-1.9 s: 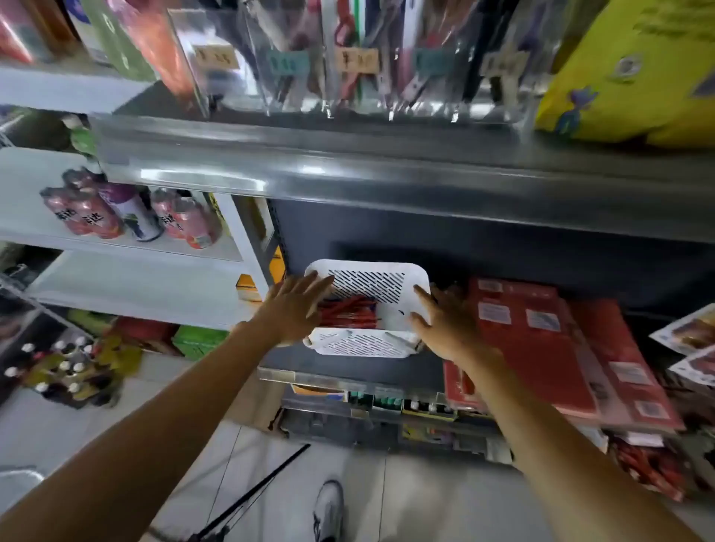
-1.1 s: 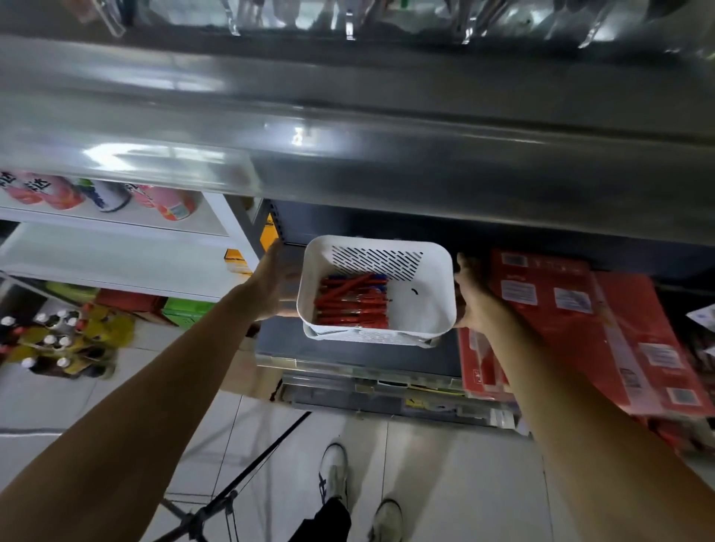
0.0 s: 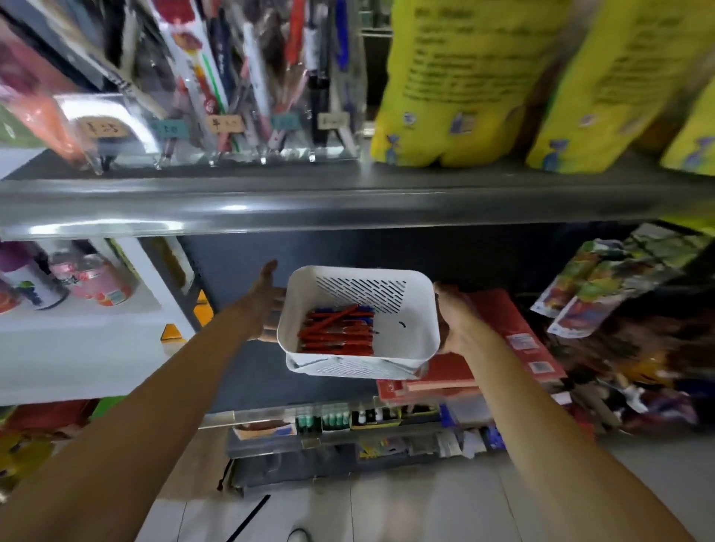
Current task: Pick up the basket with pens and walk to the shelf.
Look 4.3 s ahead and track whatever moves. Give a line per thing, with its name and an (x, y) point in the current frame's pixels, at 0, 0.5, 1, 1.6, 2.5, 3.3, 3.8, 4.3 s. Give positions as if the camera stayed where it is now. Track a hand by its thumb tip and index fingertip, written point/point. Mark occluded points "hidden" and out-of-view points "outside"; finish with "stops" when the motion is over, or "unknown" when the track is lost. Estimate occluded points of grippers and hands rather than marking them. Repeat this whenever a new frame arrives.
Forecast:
white plastic basket: (359, 322) (515, 343) (706, 475) outside outside outside outside outside
bunch of red pens: (336, 333) (488, 341) (658, 455) outside outside outside outside outside
left hand: (275, 262)/(300, 299) (455, 247)/(457, 290) (629, 332)/(628, 372) outside outside outside outside outside
right hand: (429, 280)/(416, 299) (629, 325)/(592, 347) outside outside outside outside outside outside

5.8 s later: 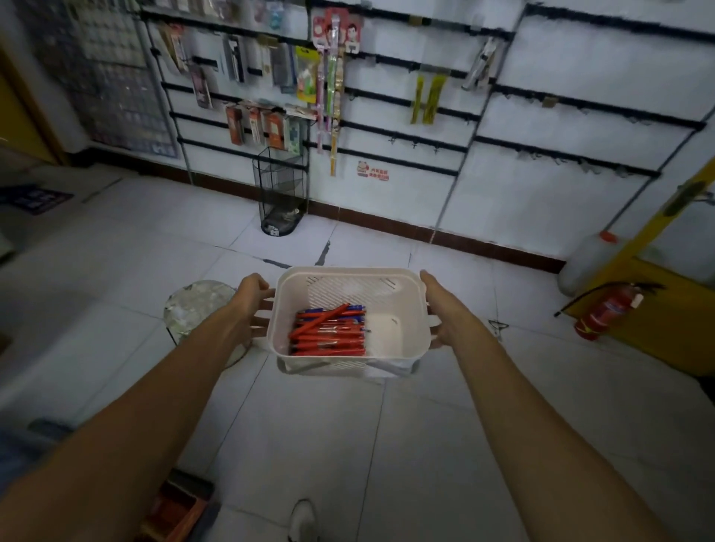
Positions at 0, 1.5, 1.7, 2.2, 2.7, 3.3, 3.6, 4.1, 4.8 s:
white plastic basket: (350, 320) (143, 211) (90, 220) outside outside outside outside (46, 351) (133, 401)
bunch of red pens: (327, 333) (139, 235) (88, 244) outside outside outside (5, 358) (86, 358) (158, 403)
left hand: (267, 288)/(286, 298) (69, 215)/(86, 214) (4, 227)/(29, 220) outside outside outside outside (54, 354)/(65, 354) (147, 405)/(144, 402)
right hand: (423, 272)/(412, 296) (159, 157)/(171, 174) (99, 164)/(114, 179) outside outside outside outside outside (78, 403)/(95, 401)

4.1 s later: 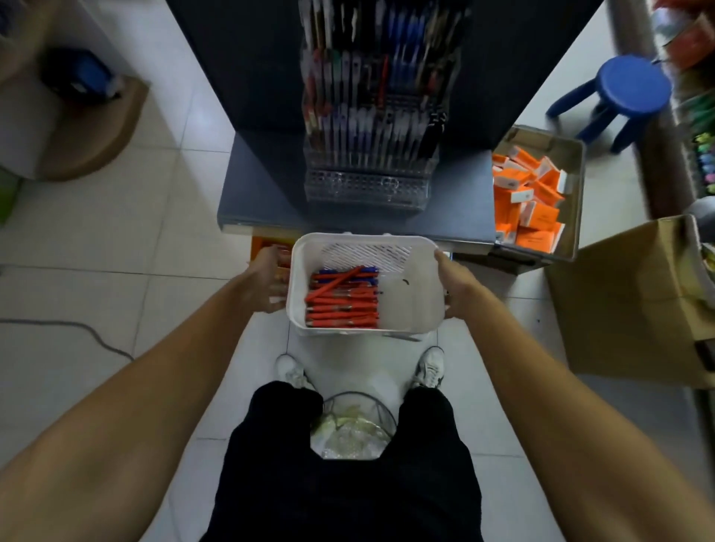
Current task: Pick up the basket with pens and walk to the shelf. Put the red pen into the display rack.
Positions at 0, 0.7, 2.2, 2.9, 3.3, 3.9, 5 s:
white plastic basket: (365, 285) (351, 318) (358, 323) stops
bunch of red pens: (342, 302) (336, 327) (345, 328) (354, 329) (354, 329) (353, 330) (349, 319)
left hand: (296, 253)/(301, 266) (312, 306)/(318, 308) (327, 320)/(331, 319) (351, 336)/(359, 317) (355, 338)/(351, 314) (351, 336)/(351, 319) (356, 327)/(355, 320)
right hand: (433, 248)/(426, 270) (388, 297)/(387, 309) (386, 313)/(384, 317) (365, 329)/(369, 316) (363, 329)/(366, 314) (367, 326)/(372, 318) (375, 314)/(369, 321)

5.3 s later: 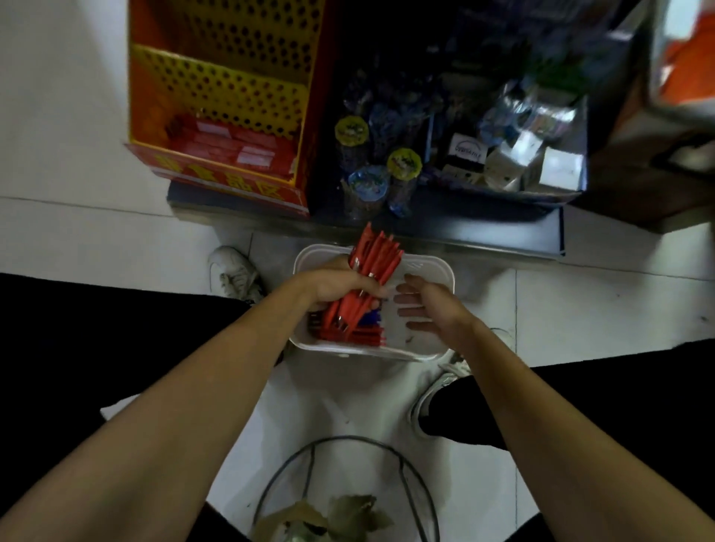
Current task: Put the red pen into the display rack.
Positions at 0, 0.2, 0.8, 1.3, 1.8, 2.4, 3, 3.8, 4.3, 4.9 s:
bunch of red pens: (362, 282) (363, 258) (337, 103) outside hidden hidden outside outside outside outside
left hand: (381, 296)/(381, 290) (387, 276)/(382, 270) (421, 133)/(415, 70) outside unknown
right hand: (404, 278)/(392, 290) (411, 251)/(396, 266) (396, 66)/(383, 57) unknown

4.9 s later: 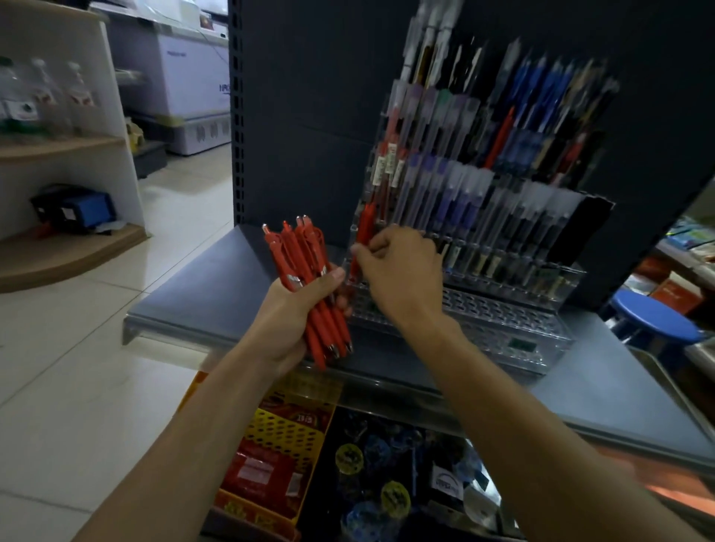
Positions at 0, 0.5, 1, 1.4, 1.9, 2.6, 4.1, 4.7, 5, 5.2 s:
bunch of red pens: (309, 291) (304, 288) (281, 295) (272, 288) (283, 286) (285, 285) (306, 296) (304, 300) (301, 289) (298, 292)
red pen: hidden hidden hidden (295, 279) (303, 272) (318, 259) (360, 255) stops
red pen: hidden hidden hidden hidden hidden hidden hidden (330, 293) (391, 259) (437, 219)
left hand: (345, 275)/(341, 272) (340, 276)/(340, 264) (320, 277)/(319, 266) (312, 272)/(310, 261) (314, 268)/(323, 265) (323, 262)/(322, 269) (340, 281)/(337, 272) (342, 289)/(343, 274) (339, 265)/(341, 264) (326, 246)/(322, 274)
right hand: (353, 239)/(364, 249) (362, 260)/(364, 254) (323, 301)/(336, 309) (321, 307)/(320, 319) (332, 301)/(335, 307) (345, 285)/(340, 300) (363, 258)/(363, 264) (333, 317)/(330, 313) (384, 275)/(379, 283) (415, 237)/(424, 234)

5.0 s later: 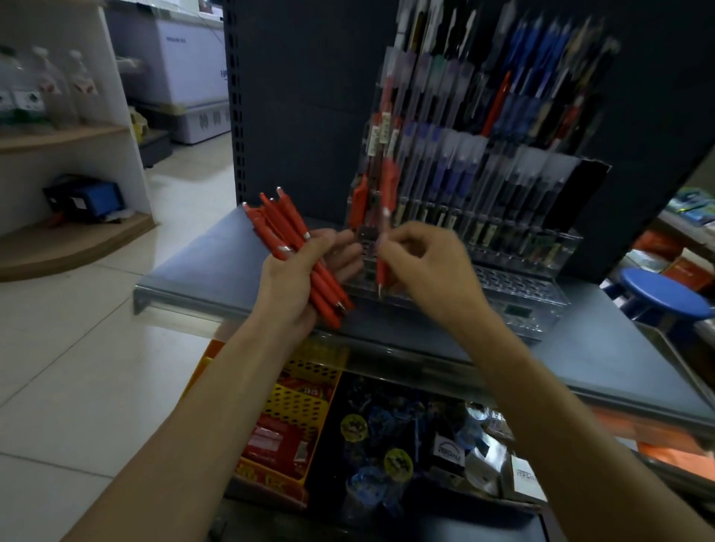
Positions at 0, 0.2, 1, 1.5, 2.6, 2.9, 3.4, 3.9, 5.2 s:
bunch of red pens: (298, 257) (295, 258) (302, 263) (305, 263) (309, 263) (310, 264) (311, 260) (316, 265) (298, 265)
red pen: (385, 226) (430, 186) (375, 213) stops
red pen: hidden hidden hidden hidden (347, 254) (419, 192) (379, 210) (375, 215) (375, 215)
left hand: (334, 233)/(336, 232) (321, 213)/(318, 240) (328, 241)/(330, 236) (319, 214)/(330, 244) (324, 226)/(338, 251) (332, 238)/(334, 240) (332, 234)/(334, 235) (338, 249)/(342, 241) (312, 227)/(315, 240)
right hand: (379, 241)/(374, 249) (409, 203)/(417, 200) (364, 226)/(370, 241) (363, 218)/(365, 244) (341, 276)/(347, 282) (398, 210)/(400, 216) (360, 223)/(375, 239) (369, 238)/(371, 245) (353, 240)/(366, 245)

